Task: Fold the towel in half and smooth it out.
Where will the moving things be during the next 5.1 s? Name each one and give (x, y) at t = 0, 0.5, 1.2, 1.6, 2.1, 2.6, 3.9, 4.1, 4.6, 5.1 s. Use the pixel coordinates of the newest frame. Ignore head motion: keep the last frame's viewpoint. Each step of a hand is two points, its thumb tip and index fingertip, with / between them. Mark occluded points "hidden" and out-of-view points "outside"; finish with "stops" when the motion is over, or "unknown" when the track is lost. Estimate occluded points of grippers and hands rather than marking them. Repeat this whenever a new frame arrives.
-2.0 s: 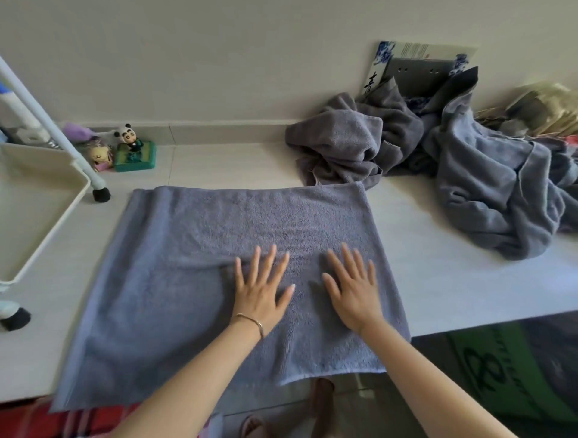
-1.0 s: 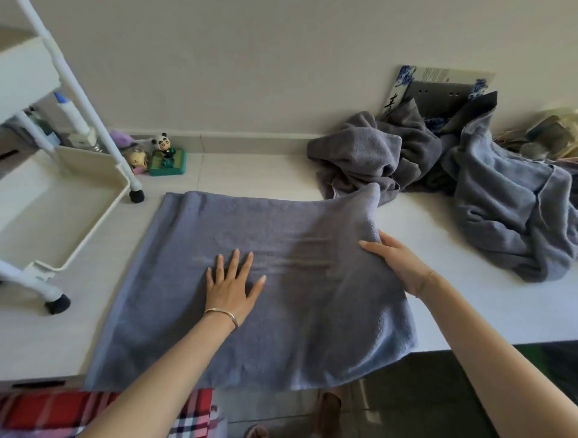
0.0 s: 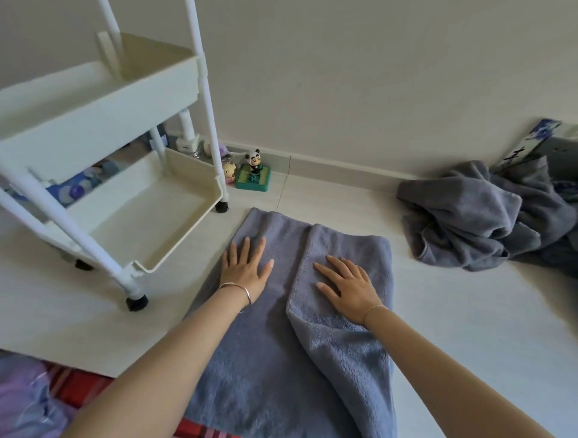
gray-purple terry towel: (294, 321) (324, 335) (347, 348) (349, 335) (352, 334) (348, 335) (348, 339) (340, 319) (337, 316) (333, 314)
left hand: (269, 260)/(262, 236) (330, 279)/(327, 274) (325, 340)/(310, 334) (295, 255)/(291, 293) (269, 351)/(263, 320) (248, 369)/(230, 350) (242, 291)/(244, 303) (242, 272)/(242, 281) (244, 255)/(236, 275) (286, 267)/(271, 244)
right hand: (320, 282)/(316, 261) (366, 320)/(374, 301) (407, 329)/(420, 330) (416, 305)/(428, 300) (429, 328)/(437, 342) (439, 351)/(441, 361) (458, 317)/(445, 319) (439, 289)/(433, 289) (430, 274)/(430, 283) (384, 268)/(390, 251)

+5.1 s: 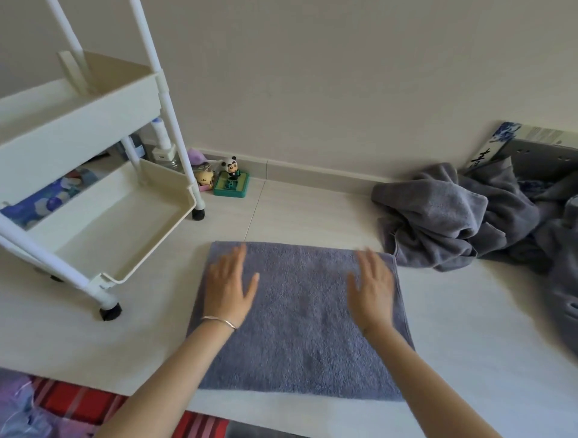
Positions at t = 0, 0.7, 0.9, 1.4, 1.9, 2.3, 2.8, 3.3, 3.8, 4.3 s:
gray-purple terry towel: (303, 318) (303, 318) (303, 318) (303, 318) (304, 316) (315, 361) (330, 351) (327, 248) (363, 241) (316, 378)
left hand: (256, 273)/(242, 251) (275, 271)/(257, 244) (285, 313)/(277, 294) (258, 332)/(244, 316) (226, 312)/(199, 310) (251, 313)/(240, 302) (292, 288)/(287, 281) (315, 148)/(299, 159) (343, 241)/(302, 215) (328, 355)/(316, 324)
right hand: (352, 271)/(359, 254) (366, 268)/(380, 252) (328, 289)/(334, 274) (353, 346)/(361, 317) (305, 365)/(307, 324) (298, 361)/(322, 365) (301, 255)/(312, 242) (384, 125)/(368, 130) (443, 223)/(397, 206) (385, 331)/(368, 329)

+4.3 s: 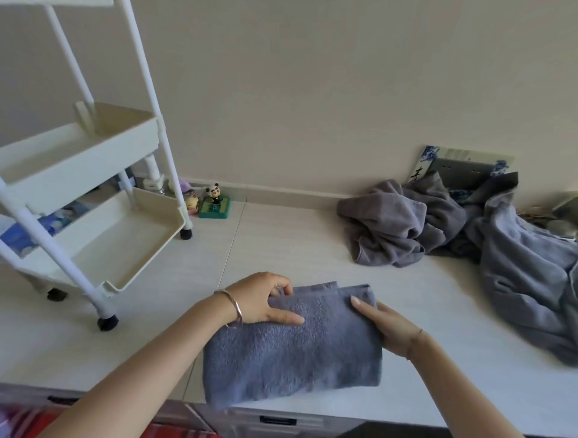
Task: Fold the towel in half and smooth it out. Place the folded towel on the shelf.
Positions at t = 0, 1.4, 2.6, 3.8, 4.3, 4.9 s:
gray-purple terry towel: (296, 343) (291, 326) (290, 335) outside outside outside
left hand: (304, 320)/(293, 301) (268, 308)/(263, 295) (252, 326)/(228, 338) outside outside outside
right hand: (345, 297)/(336, 304) (290, 310)/(288, 286) (327, 322)/(342, 330) outside outside outside

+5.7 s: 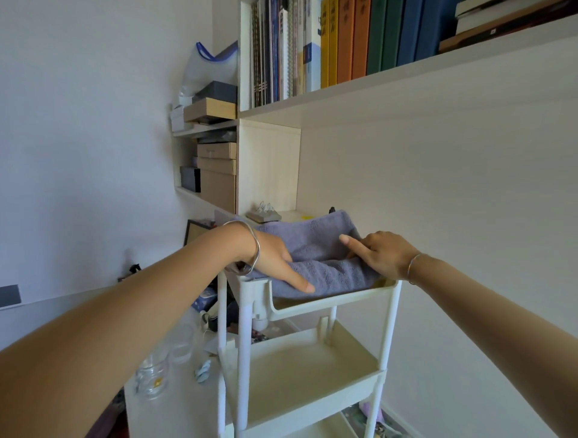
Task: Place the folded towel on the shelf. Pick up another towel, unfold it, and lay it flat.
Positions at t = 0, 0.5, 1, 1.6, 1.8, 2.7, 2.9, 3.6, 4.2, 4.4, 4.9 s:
gray-purple terry towel: (312, 256) (304, 249) (386, 275) stops
left hand: (320, 287)/(293, 283) (311, 315)/(300, 272) (347, 328)/(344, 276) outside unknown
right hand: (342, 237)/(352, 261) (332, 306)/(327, 271) (387, 327)/(386, 284) unknown

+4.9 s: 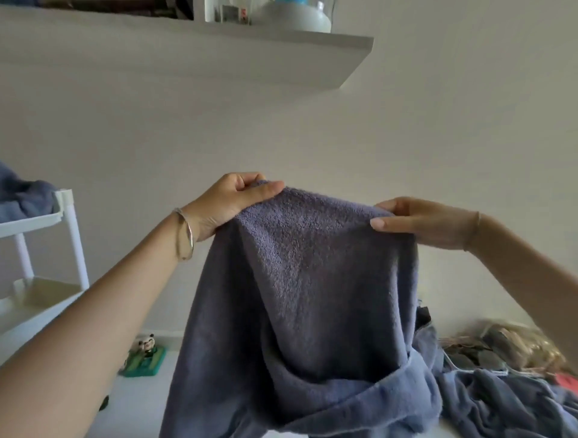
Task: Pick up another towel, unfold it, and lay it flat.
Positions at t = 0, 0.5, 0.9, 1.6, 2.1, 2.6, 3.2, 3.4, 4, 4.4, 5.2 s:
gray-purple terry towel: (307, 325) (302, 384) (318, 437) (380, 433) (428, 434) (505, 434) outside outside outside outside outside
left hand: (286, 187)/(260, 195) (289, 284)/(276, 302) (342, 313)/(337, 334) (370, 317)/(369, 336) (479, 345)/(484, 351) (493, 340)/(493, 340) (427, 368)/(421, 371) (403, 365)/(401, 363) (353, 409)/(349, 403) outside/(271, 436) outside
right hand: (371, 230)/(367, 242) (327, 271)/(341, 270) (330, 344)/(335, 335) (463, 352)/(459, 362) (521, 394)/(494, 386) outside/(566, 349) (509, 381)/(513, 386) (482, 375)/(484, 374) (404, 391)/(405, 382) outside/(318, 435) outside

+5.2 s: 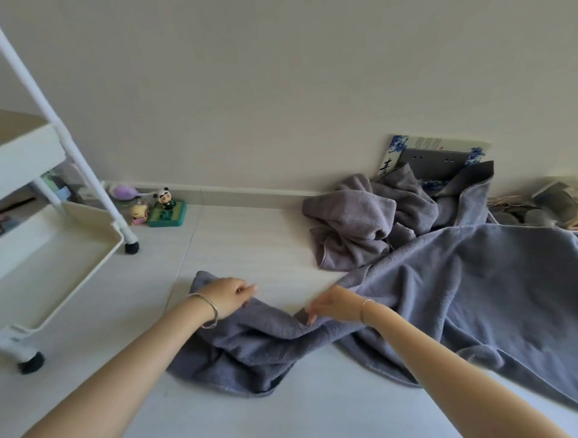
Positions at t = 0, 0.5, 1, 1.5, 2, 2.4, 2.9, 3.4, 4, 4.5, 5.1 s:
gray-purple terry towel: (379, 312) (373, 316) (372, 316) (350, 325) (299, 294) (278, 304) (269, 306) (311, 320) (332, 318) (337, 311) (337, 311)
left hand: (258, 284)/(248, 301) (259, 299)/(250, 294) (266, 295)/(278, 319) (259, 220)/(245, 266) (174, 212)/(203, 212) (208, 226)/(191, 206) (200, 272)/(189, 254) (249, 251)/(231, 236) (279, 238)/(286, 224) (408, 308)/(404, 296) (506, 385)/(471, 338)
right hand: (303, 308)/(309, 322) (272, 307)/(300, 323) (269, 336)/(268, 322) (273, 276)/(274, 275) (302, 212)/(280, 215) (267, 228)/(268, 226) (225, 273)/(226, 255) (300, 243)/(300, 241) (355, 233)/(350, 229) (439, 283)/(435, 268) (548, 387)/(525, 348)

